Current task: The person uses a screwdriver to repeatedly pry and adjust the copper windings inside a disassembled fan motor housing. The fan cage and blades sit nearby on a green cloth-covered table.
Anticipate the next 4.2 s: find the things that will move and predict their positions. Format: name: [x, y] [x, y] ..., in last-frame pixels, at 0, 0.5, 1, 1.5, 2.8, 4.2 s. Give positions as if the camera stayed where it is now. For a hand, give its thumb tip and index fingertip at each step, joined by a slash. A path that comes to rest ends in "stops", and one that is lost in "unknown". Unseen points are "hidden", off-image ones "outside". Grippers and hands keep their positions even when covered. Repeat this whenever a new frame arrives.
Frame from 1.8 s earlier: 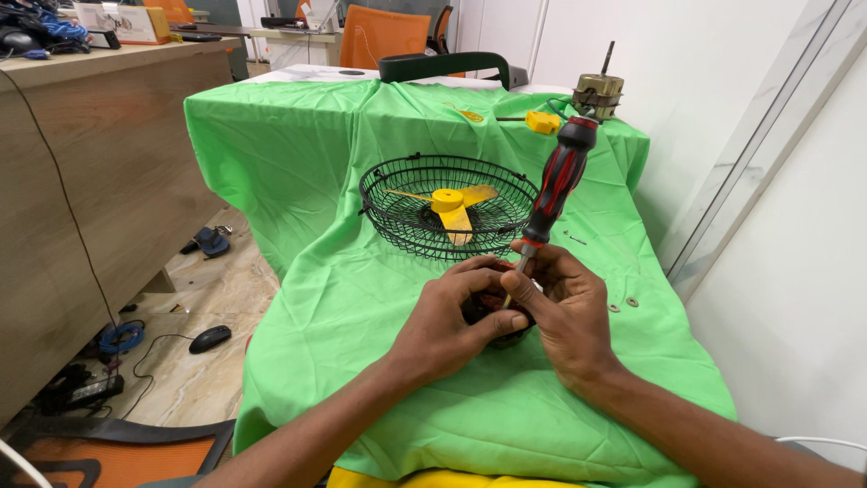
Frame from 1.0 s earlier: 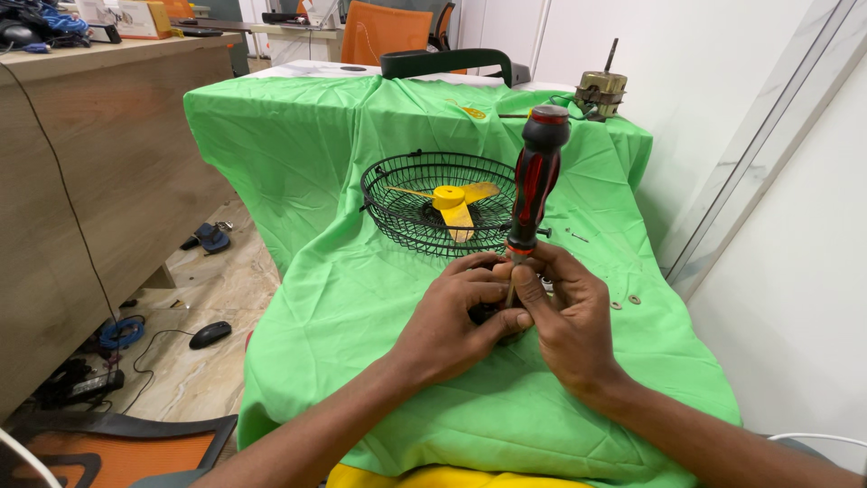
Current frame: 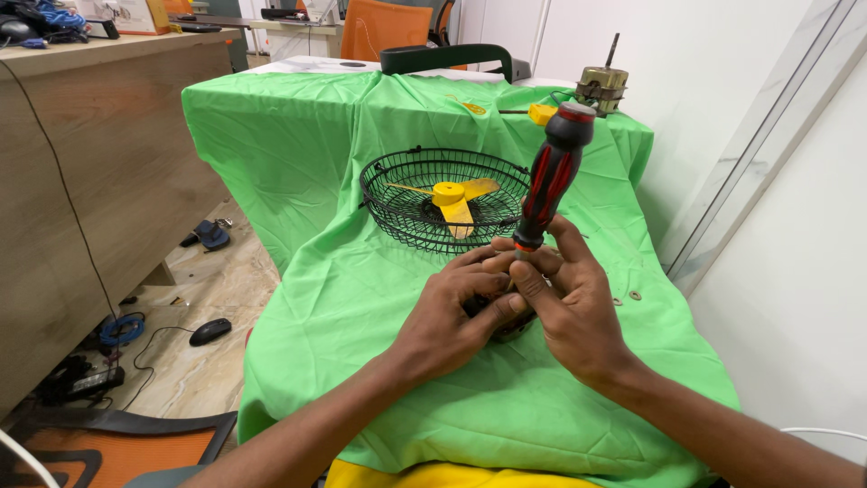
left hand: [523, 304]/[521, 295] [516, 290]/[527, 278] [522, 303]/[513, 296] [521, 297]/[514, 290] [524, 298]/[517, 297] [507, 279]/[521, 280]
right hand: [517, 267]/[524, 222] [528, 223]/[538, 170] [548, 196]/[555, 148] [556, 185]/[566, 125] [542, 199]/[549, 134] [553, 192]/[553, 139]

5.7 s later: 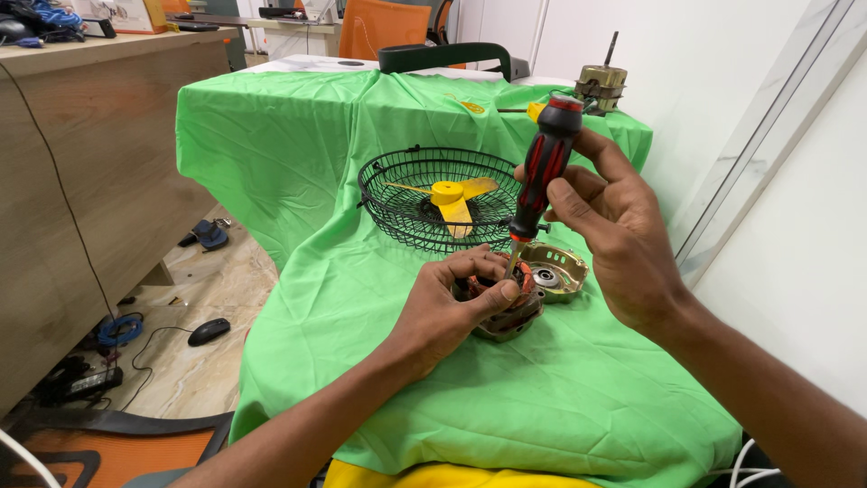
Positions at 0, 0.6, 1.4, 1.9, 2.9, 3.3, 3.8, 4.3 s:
red and black screwdriver: [540, 182] [553, 184] [542, 183] [551, 182] [560, 192] stops
right hand: [553, 189]/[554, 131] [539, 192]/[545, 136] [551, 188]/[550, 140] [551, 178]/[544, 149] [540, 194]/[546, 138] stops

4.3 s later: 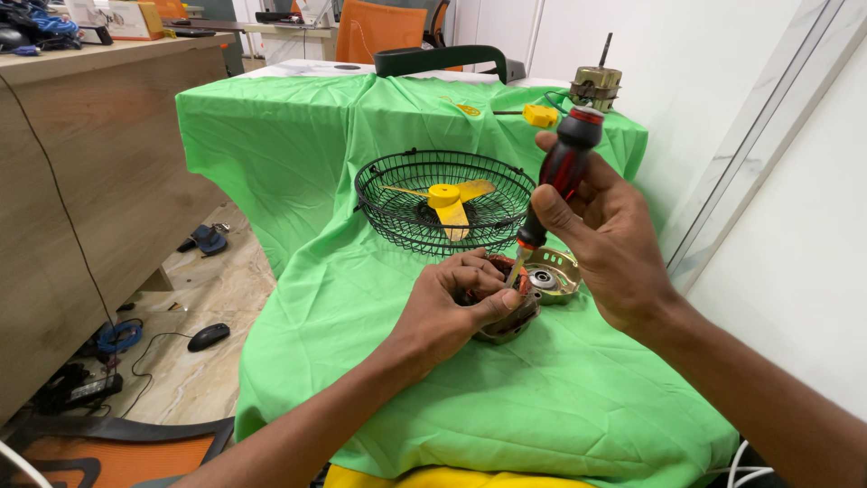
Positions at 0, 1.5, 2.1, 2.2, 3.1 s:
left hand: [515, 299]/[510, 304] [504, 288]/[515, 287] [518, 295]/[515, 297] stops
right hand: [541, 190]/[536, 139] [552, 191]/[537, 155] [539, 197]/[535, 145] [533, 201]/[538, 146] [536, 198]/[555, 131]

